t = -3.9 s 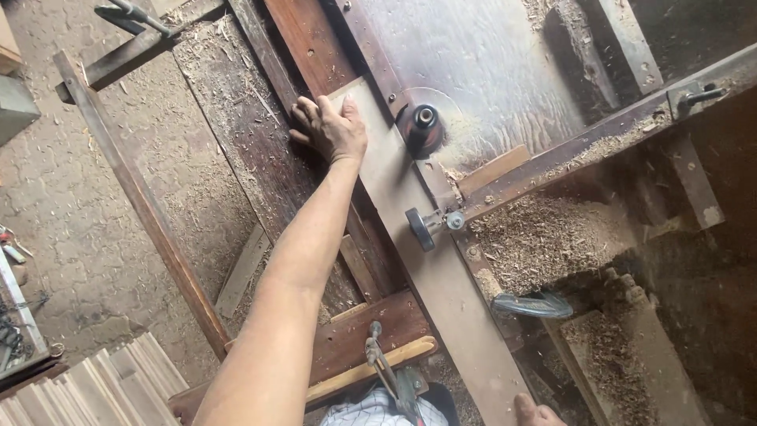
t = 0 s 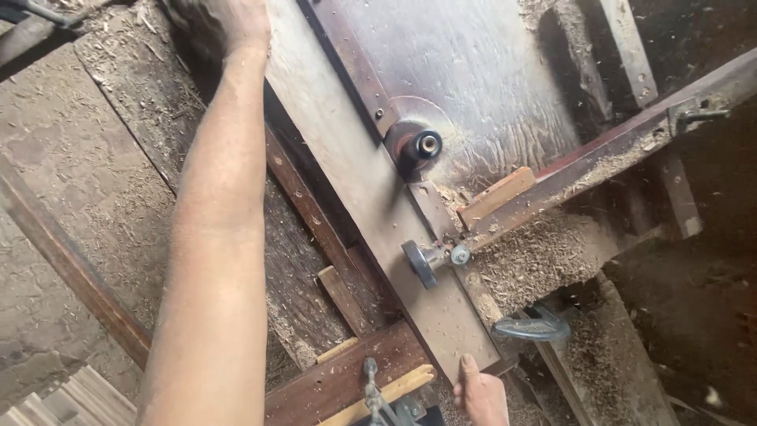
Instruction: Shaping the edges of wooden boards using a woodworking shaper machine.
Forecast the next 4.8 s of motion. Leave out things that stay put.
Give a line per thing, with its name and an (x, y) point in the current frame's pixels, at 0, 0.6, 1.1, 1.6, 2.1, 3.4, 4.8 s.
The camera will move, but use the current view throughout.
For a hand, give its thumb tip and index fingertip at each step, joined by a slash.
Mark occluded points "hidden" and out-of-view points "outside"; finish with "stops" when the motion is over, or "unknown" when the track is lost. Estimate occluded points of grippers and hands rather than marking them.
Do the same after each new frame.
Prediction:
long pale wooden board: (352, 178) (340, 145) (336, 139) (323, 100) (304, 78) (292, 43) (332, 108)
left hand: outside (379, 207)/(348, 215) (358, 183)/(331, 188) (333, 131)/(308, 143) (375, 195)/(334, 206) (339, 138)/(306, 151) (275, 49)/(253, 65)
right hand: (466, 352)/(460, 391) (462, 365)/(456, 392) (444, 336)/(439, 364) (423, 296)/(419, 326) (406, 294)/(397, 307) (373, 253)/(367, 260) (332, 197)/(329, 201)

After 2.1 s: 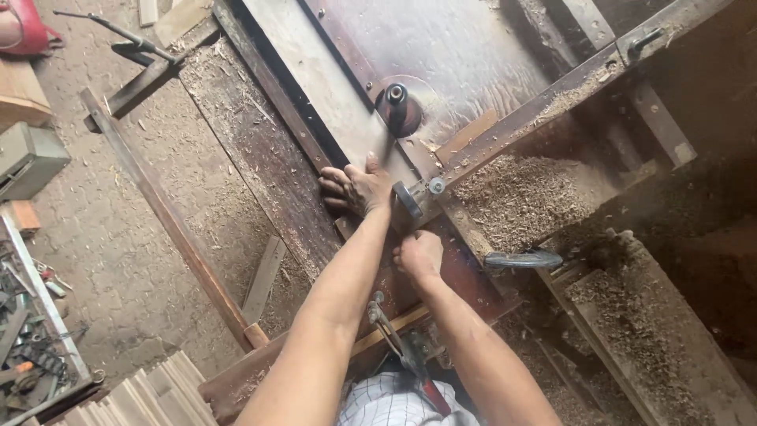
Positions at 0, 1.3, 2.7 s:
long pale wooden board: (310, 62) (304, 42) (342, 92)
left hand: (373, 149)/(346, 167) (342, 106)/(322, 123) (297, 52)/(286, 68)
right hand: (406, 233)/(399, 245) (373, 195)/(370, 203) (339, 152)/(338, 157)

